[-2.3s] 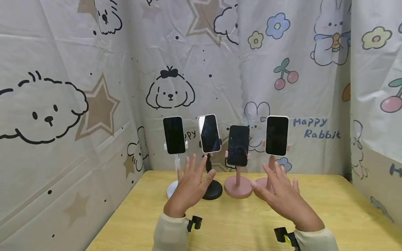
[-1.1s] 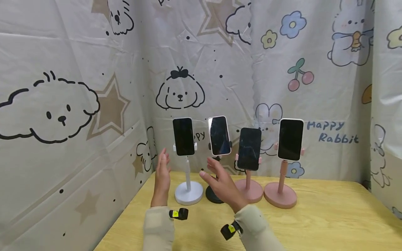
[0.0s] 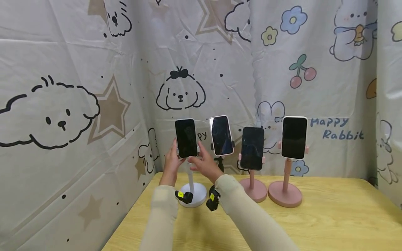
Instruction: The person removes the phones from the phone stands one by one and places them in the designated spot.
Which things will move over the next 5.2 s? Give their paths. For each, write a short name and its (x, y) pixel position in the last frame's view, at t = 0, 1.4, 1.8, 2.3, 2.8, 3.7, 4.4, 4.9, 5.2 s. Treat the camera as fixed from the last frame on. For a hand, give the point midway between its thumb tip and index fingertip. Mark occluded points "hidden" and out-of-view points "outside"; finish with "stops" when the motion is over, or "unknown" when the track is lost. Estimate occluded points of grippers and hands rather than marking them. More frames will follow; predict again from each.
white phone stand: (191, 178) (206, 194) (218, 198) (234, 204) (245, 209) (254, 214) stops
phone in pale blue case: (186, 138) (204, 151) (216, 153) (234, 157) (249, 161) (254, 163) stops
left hand: (174, 139) (192, 157) (203, 161) (221, 165) (234, 169) (238, 171) (236, 172) stops
right hand: (191, 147) (209, 158) (221, 163) (238, 168) (251, 173) (258, 175) (254, 160) stops

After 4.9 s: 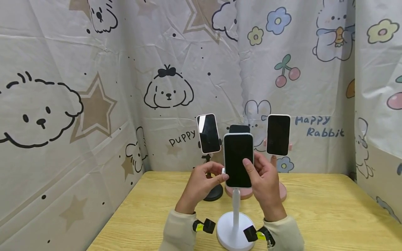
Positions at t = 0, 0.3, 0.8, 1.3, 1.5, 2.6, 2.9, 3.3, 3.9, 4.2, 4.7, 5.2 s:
phone in pale blue case: (239, 160) (239, 161) (240, 161) (241, 161) (241, 161) (241, 162) (240, 163) (241, 163) (244, 165) stops
right hand: (239, 155) (239, 155) (240, 155) (242, 155) (242, 155) (242, 156) (241, 157) (242, 157) (244, 159) (247, 159) stops

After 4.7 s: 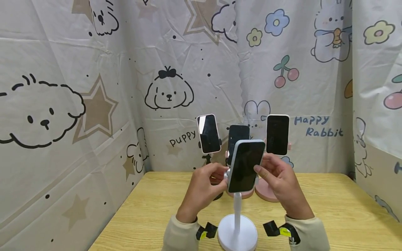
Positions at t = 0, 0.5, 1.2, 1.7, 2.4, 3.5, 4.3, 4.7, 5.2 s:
phone in pale blue case: (246, 166) (242, 164) (239, 166) (265, 161) (294, 172) hidden (319, 221) (318, 224) (319, 225)
right hand: (249, 162) (247, 161) (245, 162) (270, 155) (300, 165) unknown

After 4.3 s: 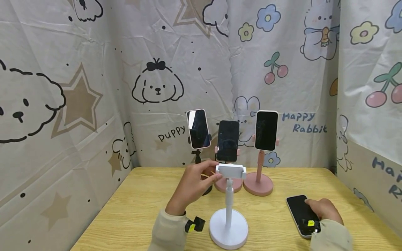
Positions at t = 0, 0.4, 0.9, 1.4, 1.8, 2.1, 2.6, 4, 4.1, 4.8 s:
white phone stand: (229, 203) (229, 203) (229, 204) (229, 204) (229, 204) (229, 205) (229, 206) (221, 198) (218, 196) (185, 185)
left hand: (217, 170) (217, 170) (217, 170) (221, 176) (224, 183) (226, 191) (227, 192) (219, 181) (215, 179) (181, 167)
right hand: (304, 201) (303, 201) (302, 202) (287, 181) (262, 180) (246, 185) (229, 196) (221, 192) (222, 193) (228, 193)

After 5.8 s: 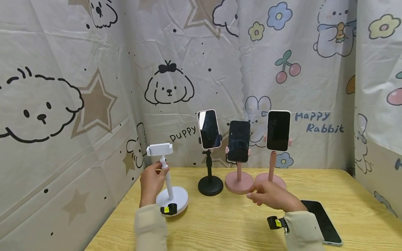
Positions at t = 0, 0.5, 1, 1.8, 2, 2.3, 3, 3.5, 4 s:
white phone stand: (168, 182) (156, 185) stops
left hand: (164, 164) (152, 167) (151, 169) (150, 169) (150, 169) (147, 169) (132, 159) (153, 151) (176, 148)
right hand: (241, 194) (241, 194) (241, 193) (241, 194) (242, 194) (242, 193) (242, 192) (238, 185) (223, 168)

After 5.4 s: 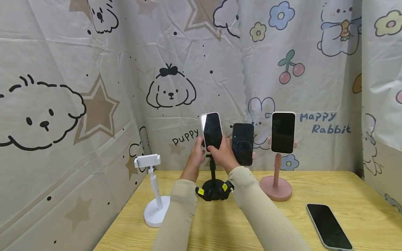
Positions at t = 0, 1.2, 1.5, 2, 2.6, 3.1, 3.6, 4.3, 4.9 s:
black phone stand: (213, 172) (212, 176) (211, 179) (212, 185) (217, 194) (223, 201) (226, 206) (231, 210) (231, 209)
phone in pale pink case: (212, 132) (210, 136) (210, 138) (211, 142) (217, 148) (224, 154) (229, 158) (233, 159) (234, 159)
left hand: (198, 137) (198, 140) (198, 144) (199, 148) (204, 154) (210, 161) (215, 168) (219, 171) (219, 171)
right hand: (211, 139) (210, 143) (212, 146) (218, 150) (226, 157) (234, 165) (239, 167) (242, 170) (243, 170)

